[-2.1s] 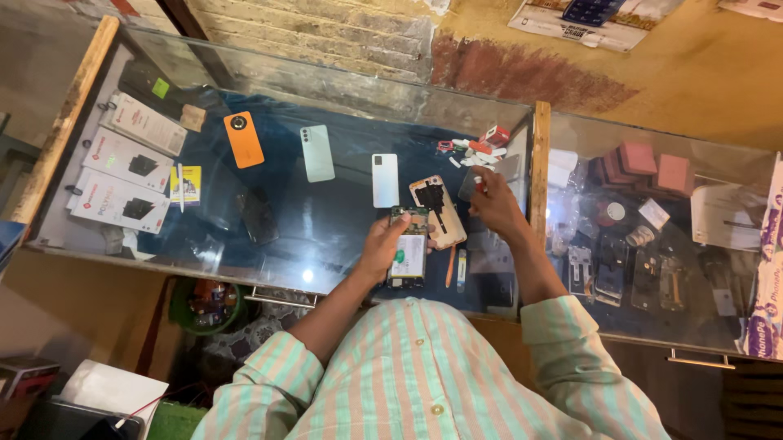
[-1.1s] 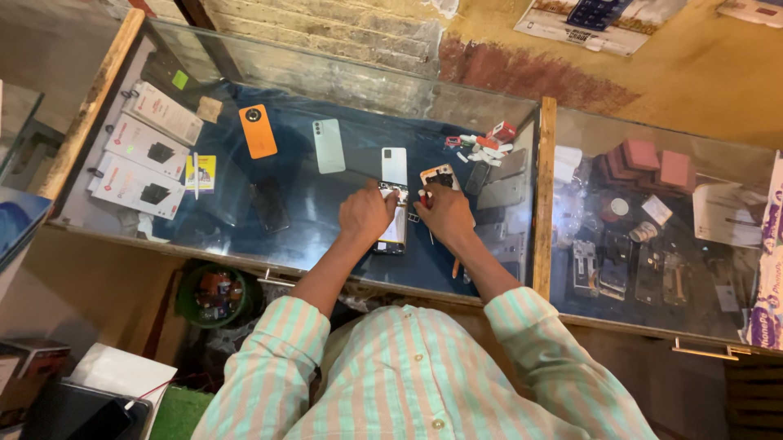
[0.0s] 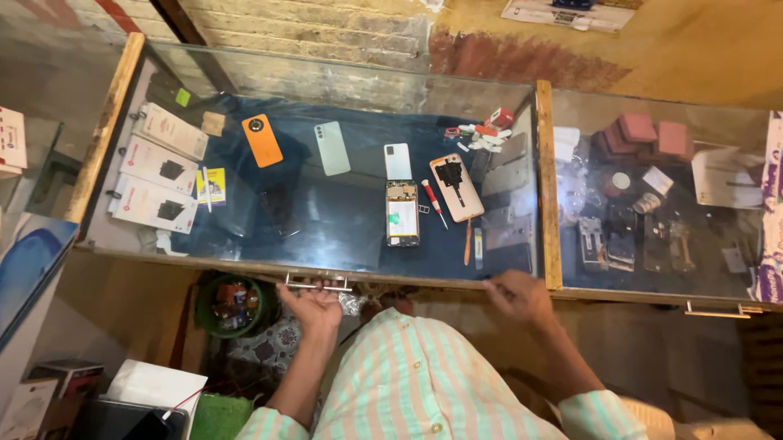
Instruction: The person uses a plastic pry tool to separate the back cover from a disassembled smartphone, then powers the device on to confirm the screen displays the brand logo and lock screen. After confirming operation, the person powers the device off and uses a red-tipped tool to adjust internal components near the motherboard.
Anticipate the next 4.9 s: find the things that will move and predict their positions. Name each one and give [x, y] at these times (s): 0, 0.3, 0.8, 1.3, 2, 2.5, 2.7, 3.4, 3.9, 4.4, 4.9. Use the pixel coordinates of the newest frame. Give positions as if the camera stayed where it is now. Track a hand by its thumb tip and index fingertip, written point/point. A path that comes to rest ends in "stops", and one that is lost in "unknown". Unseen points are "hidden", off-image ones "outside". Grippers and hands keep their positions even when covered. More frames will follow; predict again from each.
orange and white toothbrush: [467, 241] [467, 241] [476, 226] [452, 280] [398, 193] [407, 190] [414, 192] [449, 192] [446, 207] [445, 203] [475, 186]
white cabinet door with metal handle: [312, 277] [303, 304] [300, 304] [301, 288] [307, 273] stops
left hand: [279, 281]/[303, 275] [270, 324]/[296, 298] [273, 319]/[297, 304] [278, 298]/[303, 285] [314, 293]/[323, 297] [383, 216]/[376, 206] [396, 217]/[398, 189] [409, 217]/[414, 186] [414, 214]/[418, 174] [416, 213]/[423, 176] [410, 207]/[416, 167]
right hand: [485, 284]/[494, 286] [440, 301]/[442, 283] [464, 229]/[477, 227] [473, 295]/[476, 296] [415, 256]/[413, 190] [413, 255]/[414, 189] [414, 262]/[418, 192] [473, 213]/[463, 207] [465, 227]/[460, 216] [463, 225]/[459, 214] [486, 211]/[484, 200]

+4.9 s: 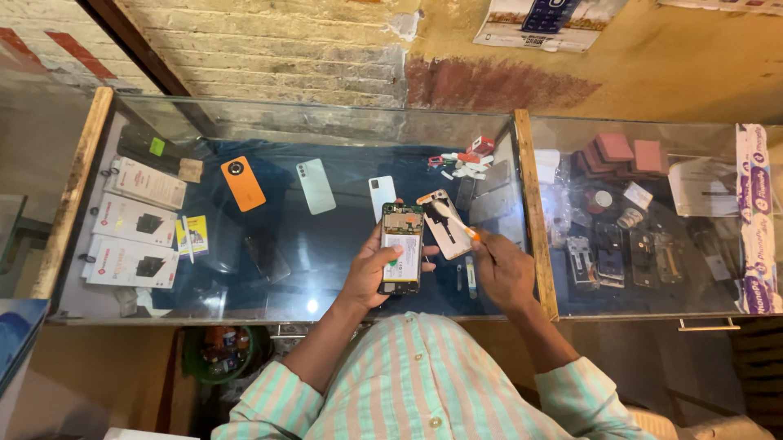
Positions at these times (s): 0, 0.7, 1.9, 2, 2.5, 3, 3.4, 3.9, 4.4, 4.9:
disassembled smartphone: [401, 249] [392, 224] [423, 249] [423, 250] [426, 250] [427, 250] [427, 254] stops
orange and white toothbrush: [466, 230] [444, 264] [471, 193] [464, 196] [455, 203] [460, 197] [459, 213] [448, 211] [456, 218] [451, 225]
left hand: [401, 248]/[404, 205] [392, 225]/[387, 186] [422, 252]/[430, 216] [424, 252]/[431, 217] [427, 256]/[432, 216] [432, 254]/[431, 212] [437, 269]/[426, 209] [437, 272]/[426, 205] [436, 278]/[431, 207] [435, 274]/[431, 214]
right hand: [477, 244]/[474, 233] [462, 274]/[459, 262] [455, 222]/[455, 211] [449, 226]/[447, 212] [439, 232]/[434, 226] [449, 227]/[443, 220] [440, 236]/[441, 230] [438, 234]/[443, 231] [443, 241]/[446, 234] [443, 245]/[447, 237]

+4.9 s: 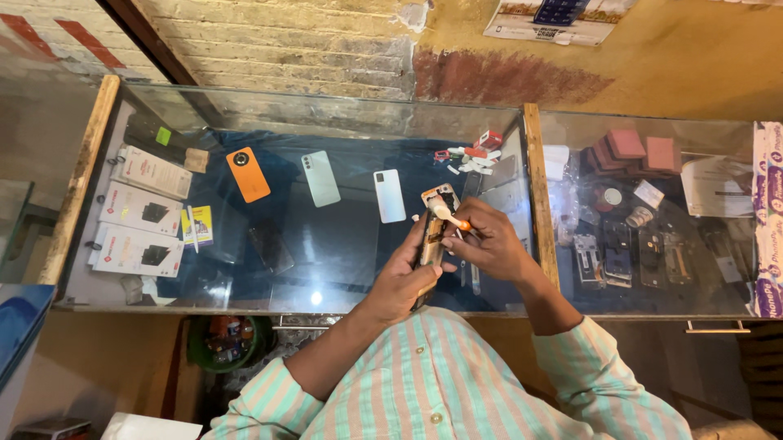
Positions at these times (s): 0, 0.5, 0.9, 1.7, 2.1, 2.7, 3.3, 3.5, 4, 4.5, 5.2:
orange and white toothbrush: [455, 220] [460, 225] [478, 216] [489, 223] [506, 280] [512, 279] [520, 278] [499, 238] [489, 217] [496, 220] [500, 219]
left hand: [438, 269]/[436, 209] [438, 246]/[435, 208] [441, 249]/[437, 216] [443, 250]/[437, 227] [440, 248]/[431, 223] [442, 254]/[434, 231] [433, 249]/[427, 229] [433, 242]/[426, 215] [425, 248]/[427, 216] stops
right hand: [447, 240]/[451, 232] [451, 240]/[457, 228] [454, 239]/[469, 214] [452, 250]/[459, 233] [455, 255]/[453, 245] [455, 257]/[453, 247] [468, 251]/[464, 244] [453, 245]/[453, 223] [442, 235]/[452, 235] [451, 234]/[456, 239] [459, 236]/[455, 230]

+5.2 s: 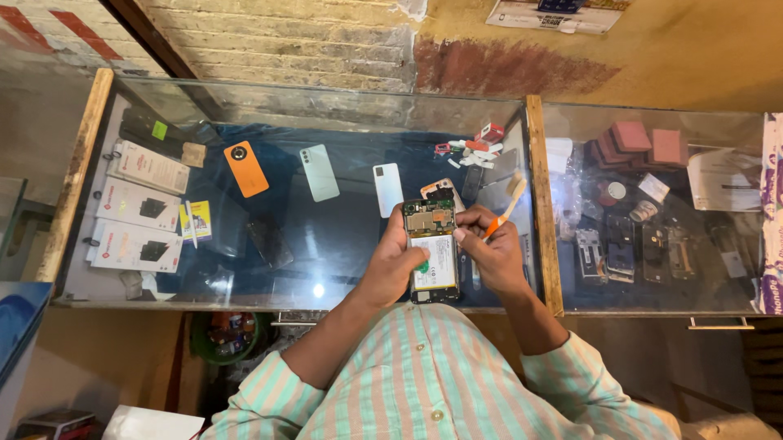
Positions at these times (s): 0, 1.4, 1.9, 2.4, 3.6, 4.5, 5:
disassembled smartphone: [432, 251] [435, 254] [431, 248] [417, 239] [408, 220] [400, 230] [403, 232]
orange and white toothbrush: [500, 215] [483, 200] [484, 188] [480, 161] hidden [449, 262] [449, 262]
left hand: [424, 248]/[428, 210] [428, 259]/[430, 201] [426, 253]/[427, 194] [405, 245]/[413, 184] [375, 209]/[393, 181] [391, 204]/[387, 205] [394, 206]/[392, 209]
right hand: [459, 232]/[455, 225] [436, 231]/[440, 217] [445, 215]/[439, 208] [447, 191]/[439, 184] [412, 263]/[411, 203] [423, 230]/[412, 225] [422, 229]/[418, 232]

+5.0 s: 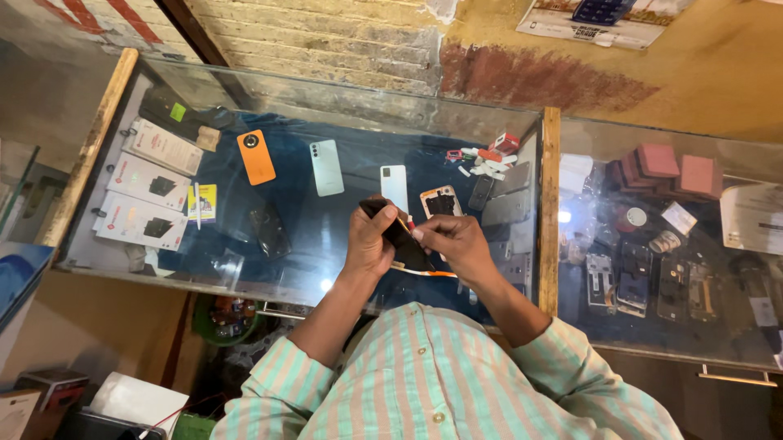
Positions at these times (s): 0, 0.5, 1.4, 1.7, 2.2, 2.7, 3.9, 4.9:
disassembled smartphone: [399, 236] [402, 236] [401, 238] [401, 238] [402, 238] [403, 238] [402, 238] [406, 215]
right hand: [419, 234]/[415, 237] [420, 232]/[418, 237] [419, 236]/[418, 241] [418, 237]/[418, 242] [420, 236]/[418, 242] [421, 236]/[420, 241] [420, 236]/[419, 241] [428, 215]/[420, 213]

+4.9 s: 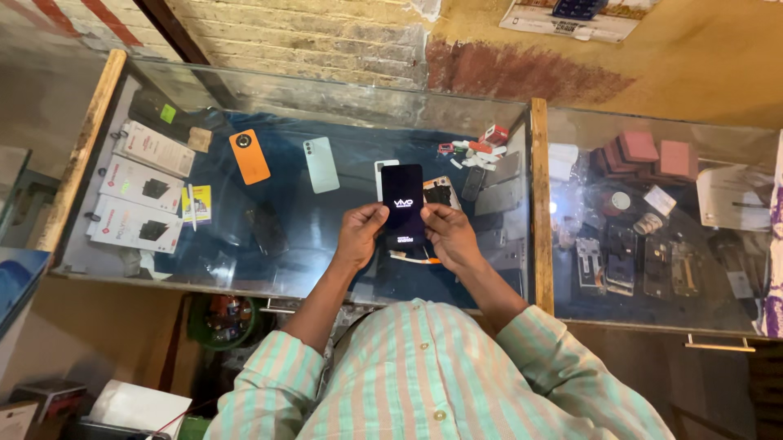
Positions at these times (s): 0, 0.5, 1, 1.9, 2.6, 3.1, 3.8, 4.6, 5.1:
disassembled smartphone: [403, 208] [400, 223] [404, 224] [407, 227] [406, 225] [404, 224] stops
left hand: [388, 204]/[398, 208] [386, 222]/[397, 220] [389, 225]/[401, 219] [393, 225]/[405, 218] [394, 222]/[405, 217] [393, 219]/[403, 216] [386, 219]/[394, 213] stops
right hand: [423, 207]/[416, 206] [417, 228]/[415, 219] [421, 228]/[419, 217] [422, 224]/[413, 220] [420, 221]/[413, 216] [416, 225]/[416, 206] [416, 231]/[414, 211] stops

